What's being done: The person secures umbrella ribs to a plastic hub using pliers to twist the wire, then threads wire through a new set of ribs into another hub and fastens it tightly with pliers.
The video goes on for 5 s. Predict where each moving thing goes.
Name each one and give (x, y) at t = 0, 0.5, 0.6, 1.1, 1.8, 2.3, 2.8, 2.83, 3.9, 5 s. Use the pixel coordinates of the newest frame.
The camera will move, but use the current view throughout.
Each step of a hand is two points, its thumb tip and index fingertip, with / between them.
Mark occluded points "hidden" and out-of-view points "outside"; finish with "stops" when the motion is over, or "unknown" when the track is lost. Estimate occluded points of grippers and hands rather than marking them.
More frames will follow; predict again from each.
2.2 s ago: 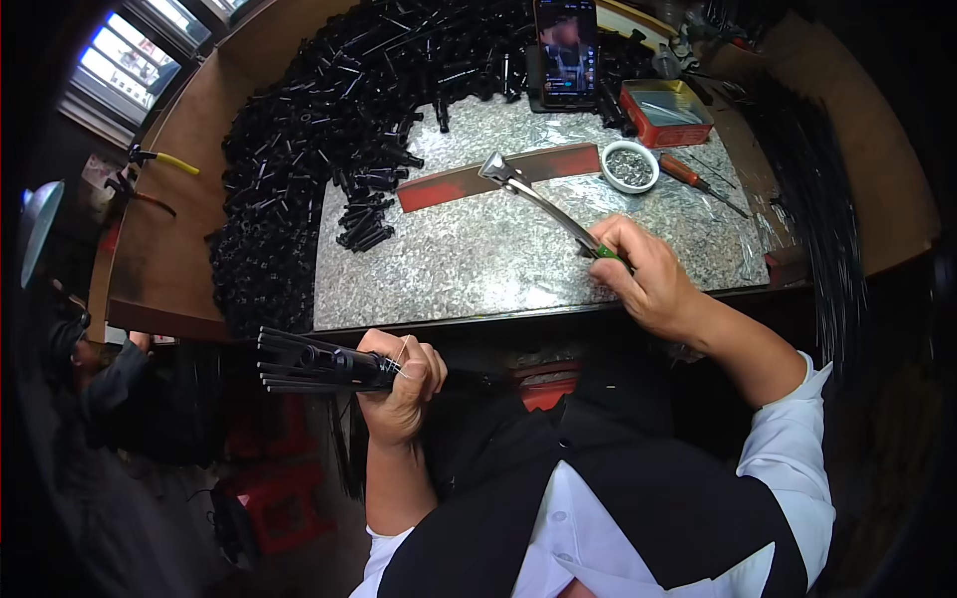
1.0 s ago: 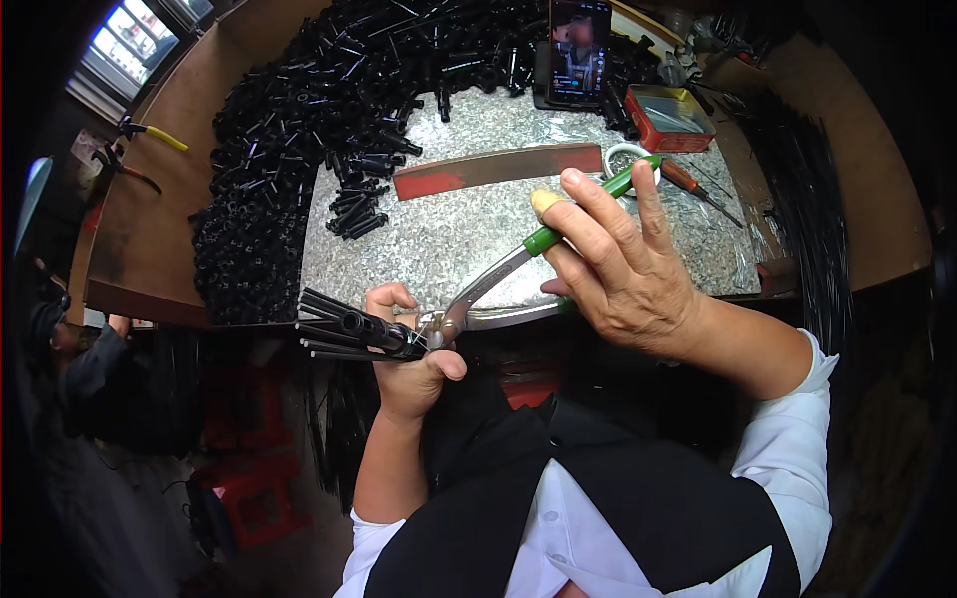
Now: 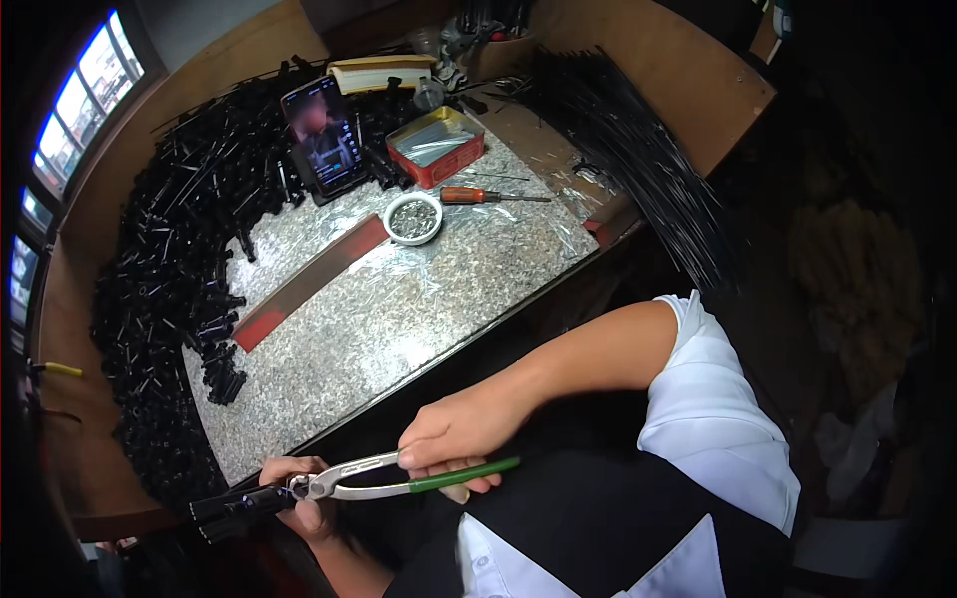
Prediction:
green-handled pliers: (392, 475) (403, 457) (405, 452) (393, 432) (378, 437) (387, 415) (388, 412) (389, 412) (343, 392) (424, 455)
bundle of black umbrella ribs: (266, 501) (278, 486) (276, 484) (283, 479) (276, 477) (281, 470) (297, 456) (296, 456) (260, 479) (292, 488)
left hand: (308, 511)/(303, 469) (341, 516)/(323, 452) (347, 507)/(327, 450) (343, 507)/(319, 427) (318, 498)/(303, 434) (341, 489)/(304, 436) (373, 455)/(315, 443) (372, 456)/(317, 443) (305, 495)/(303, 464) (351, 507)/(336, 446)
right hand: (414, 480)/(433, 481) (424, 445)/(456, 457) (448, 471)/(456, 457) (429, 442)/(445, 437) (413, 447)/(416, 423) (435, 371)/(366, 374) (437, 373)/(375, 370) (437, 377)/(376, 371) (368, 360)/(358, 344) (490, 488)/(474, 450)

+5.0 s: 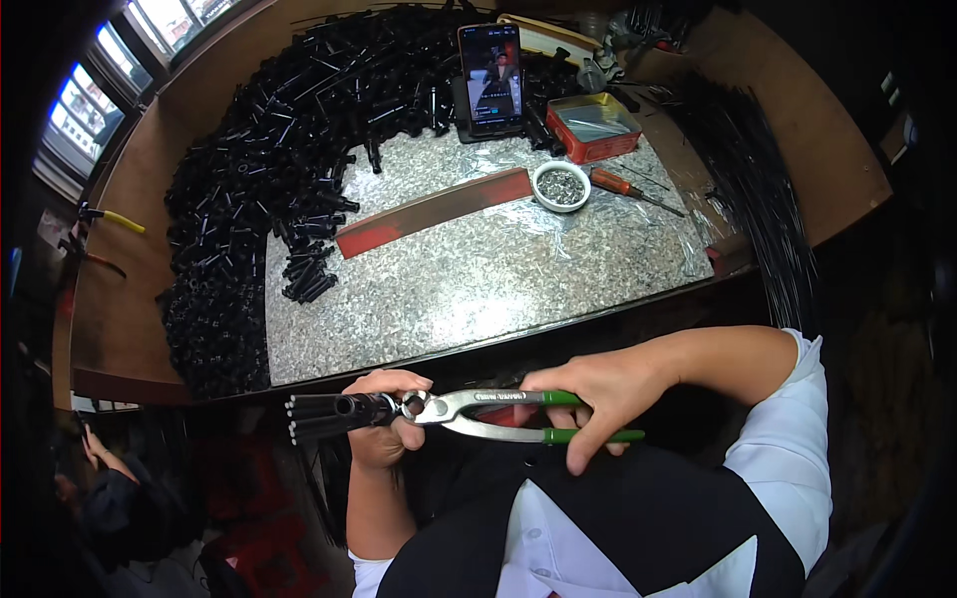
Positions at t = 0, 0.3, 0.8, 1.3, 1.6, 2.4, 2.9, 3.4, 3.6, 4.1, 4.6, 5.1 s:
green-handled pliers: (511, 416) (486, 380) (486, 369) (507, 361) (504, 365) (509, 339) (534, 182) (526, 185) (528, 174) (546, 183) (497, 253) (475, 315)
bundle of black umbrella ribs: (356, 411) (336, 395) (341, 395) (385, 394) (391, 392) (362, 380) (371, 391) (378, 389) (374, 390) (400, 387) (431, 393) (401, 389)
left hand: (418, 448)/(416, 382) (399, 421)/(393, 362) (405, 440)/(406, 364) (464, 423)/(442, 363) (466, 424)/(437, 355) (428, 405)/(407, 344) (448, 405)/(405, 350) (454, 403)/(411, 350) (451, 403)/(409, 349) (482, 405)/(440, 340) (501, 420)/(444, 321) (462, 417)/(401, 322)
right hand: (570, 466)/(558, 425) (540, 385)/(544, 356) (539, 358)/(537, 322) (564, 366)/(521, 325) (561, 361)/(509, 338) (527, 353)/(527, 336) (575, 194)/(574, 184) (562, 194)/(563, 184) (567, 189)/(567, 177) (514, 218)/(507, 234) (450, 317)/(446, 321) (434, 379)/(429, 374)

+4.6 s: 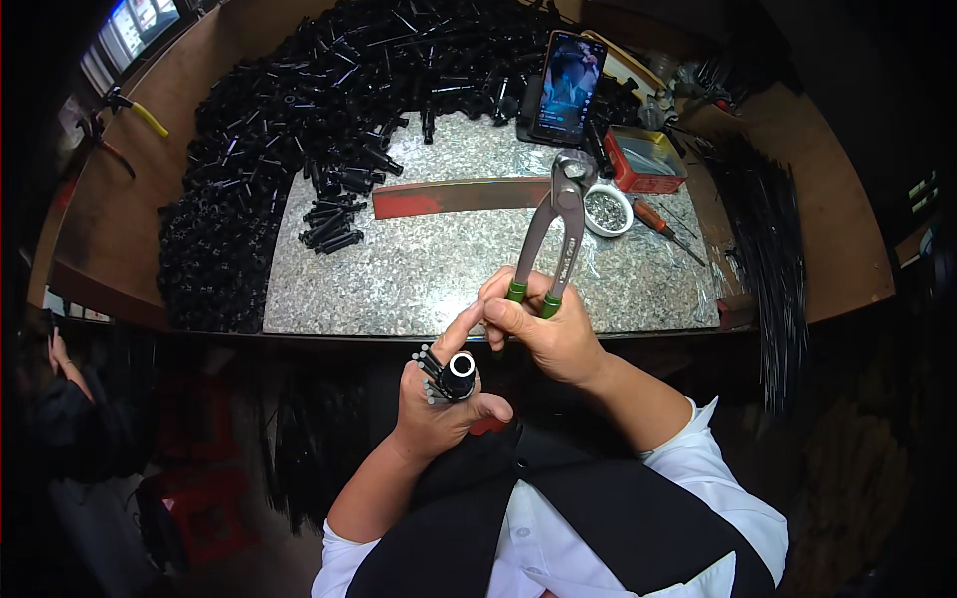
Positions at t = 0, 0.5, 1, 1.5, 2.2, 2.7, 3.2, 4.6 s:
green-handled pliers: (549, 251) (520, 305) (520, 298) (530, 332) (506, 340) (507, 335) (494, 355) (492, 370)
bundle of black umbrella ribs: (449, 375) (416, 364) (414, 359) (403, 364) (353, 354) (357, 351) (349, 359) (353, 372)
left hand: (516, 415)/(477, 305) (480, 405)/(427, 295) (471, 409)/(432, 301) (465, 412)/(423, 298) (418, 398)/(404, 301) (422, 399)/(410, 303) (440, 391)/(400, 308) (442, 415)/(428, 340)
right hand: (488, 302)/(479, 306) (456, 361)/(452, 355) (450, 364)/(443, 357) (445, 378)/(441, 366) (544, 337)/(489, 306) (541, 324)/(482, 292) (524, 363)/(475, 312) (532, 364)/(476, 325)

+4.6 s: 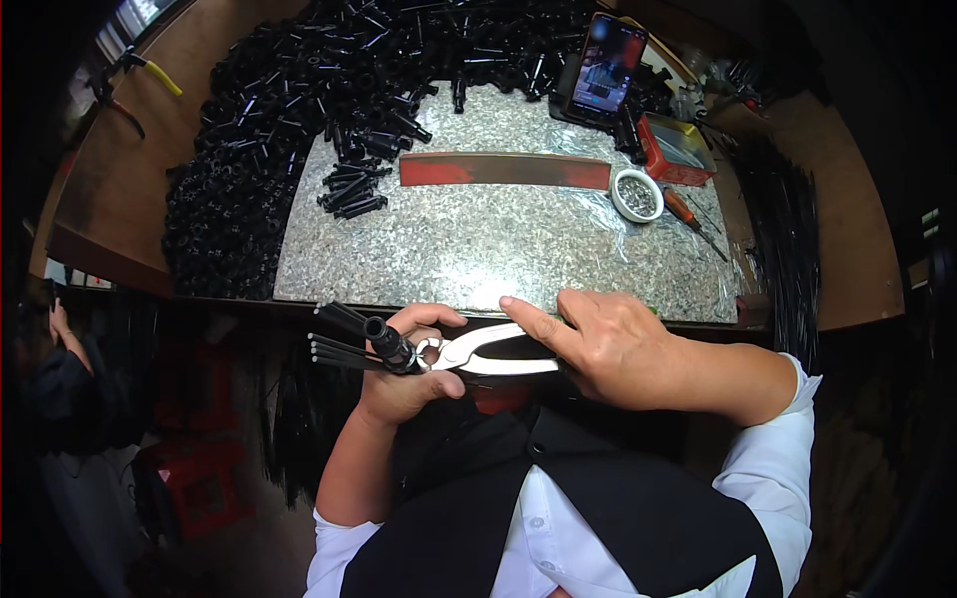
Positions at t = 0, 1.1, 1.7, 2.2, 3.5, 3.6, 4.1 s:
green-handled pliers: (516, 350) (483, 342) (557, 238) stops
bundle of black umbrella ribs: (374, 344) (345, 338) (301, 339) (310, 340) (744, 307) (751, 306) (497, 320)
left hand: (469, 394)/(456, 314) (397, 360)/(410, 303) (219, 369)/(316, 277) (201, 359)/(300, 278) (506, 409)/(530, 380) (509, 408)/(519, 362) (537, 364)/(471, 237)
right hand: (563, 346)/(510, 301) (525, 377)/(478, 309) (583, 364)/(592, 249) (721, 577)/(762, 575) (737, 350)/(739, 337) (749, 339)/(747, 332) (499, 399)/(524, 373)

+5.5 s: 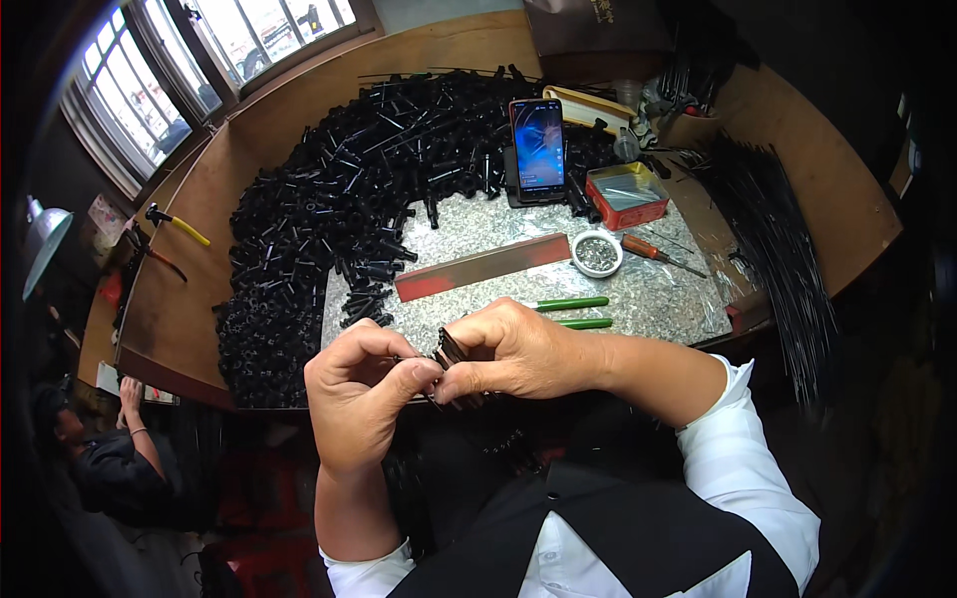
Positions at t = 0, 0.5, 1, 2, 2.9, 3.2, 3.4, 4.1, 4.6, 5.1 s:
bundle of black umbrella ribs: (467, 386) (453, 377) (461, 375) (475, 367) (469, 366) (468, 367) (468, 366) (461, 373) (451, 381) (453, 383)
round black plastic hub: hidden hidden hidden (322, 302) (391, 293) (397, 293) (402, 292) (402, 304) (409, 331) (409, 334)
left hand: (434, 361)/(418, 357) (413, 348)/(419, 344) (378, 309)/(387, 292) (320, 307)/(317, 292) (393, 318)/(381, 275) (400, 315)/(387, 273) (404, 316)/(395, 275) (409, 324)/(397, 292) (393, 351)/(393, 325) (402, 352)/(412, 310)
right hand: (438, 394)/(451, 387) (448, 386)/(459, 378) (448, 346)/(440, 329) (447, 339)/(454, 334) (442, 336)/(442, 333) (441, 334)/(436, 328) (441, 332)/(439, 328) (431, 352)/(429, 335) (434, 363)/(429, 364) (437, 365)/(435, 375)

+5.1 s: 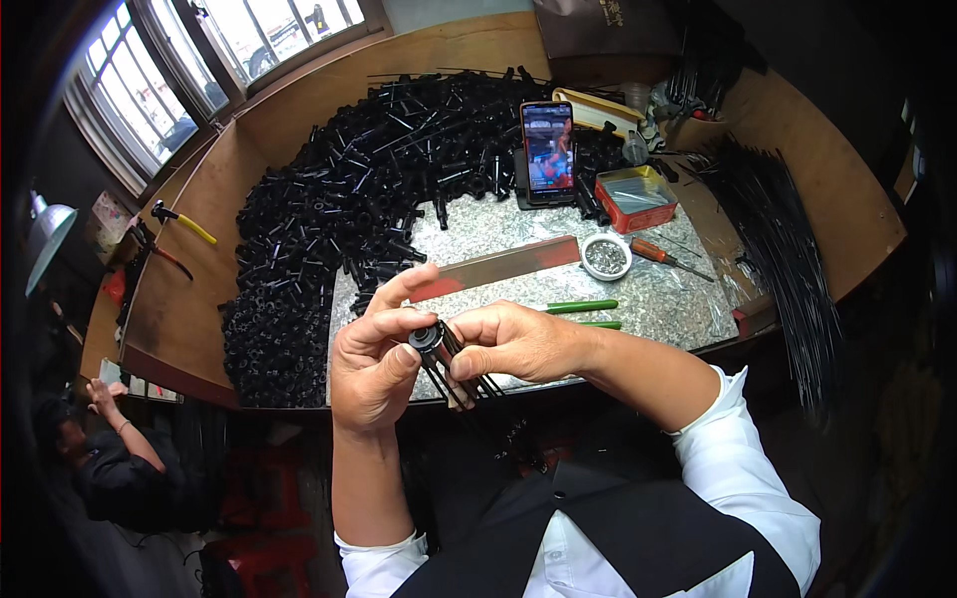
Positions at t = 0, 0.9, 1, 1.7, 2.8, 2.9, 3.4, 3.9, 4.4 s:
green-handled pliers: (561, 311) (561, 311) (561, 311) (561, 311) (561, 311) (561, 311) (535, 319) (540, 318) (532, 308)
bundle of black umbrella ribs: (467, 386) (457, 402) (455, 398) (452, 371) (427, 384) (428, 387) (440, 401) (433, 397) (425, 409)
round black plastic hub: (423, 336) (419, 363) (419, 356) (387, 301) (391, 366) (382, 369) (390, 374) (403, 380) (399, 394)
left hand: (416, 354)/(426, 312) (399, 373)/(418, 342) (406, 379)/(428, 346) (400, 315)/(383, 283) (415, 354)/(399, 345) (409, 353)/(396, 350) (410, 362)/(387, 341) (429, 361)/(424, 371) (429, 374)/(426, 382)
right hand: (449, 367)/(447, 377) (441, 397)/(449, 401) (440, 397)/(449, 398) (410, 353)/(437, 333) (430, 382)/(447, 368) (443, 391)/(458, 372) (546, 344)/(562, 325) (559, 337)/(573, 318) (555, 329)/(570, 316)

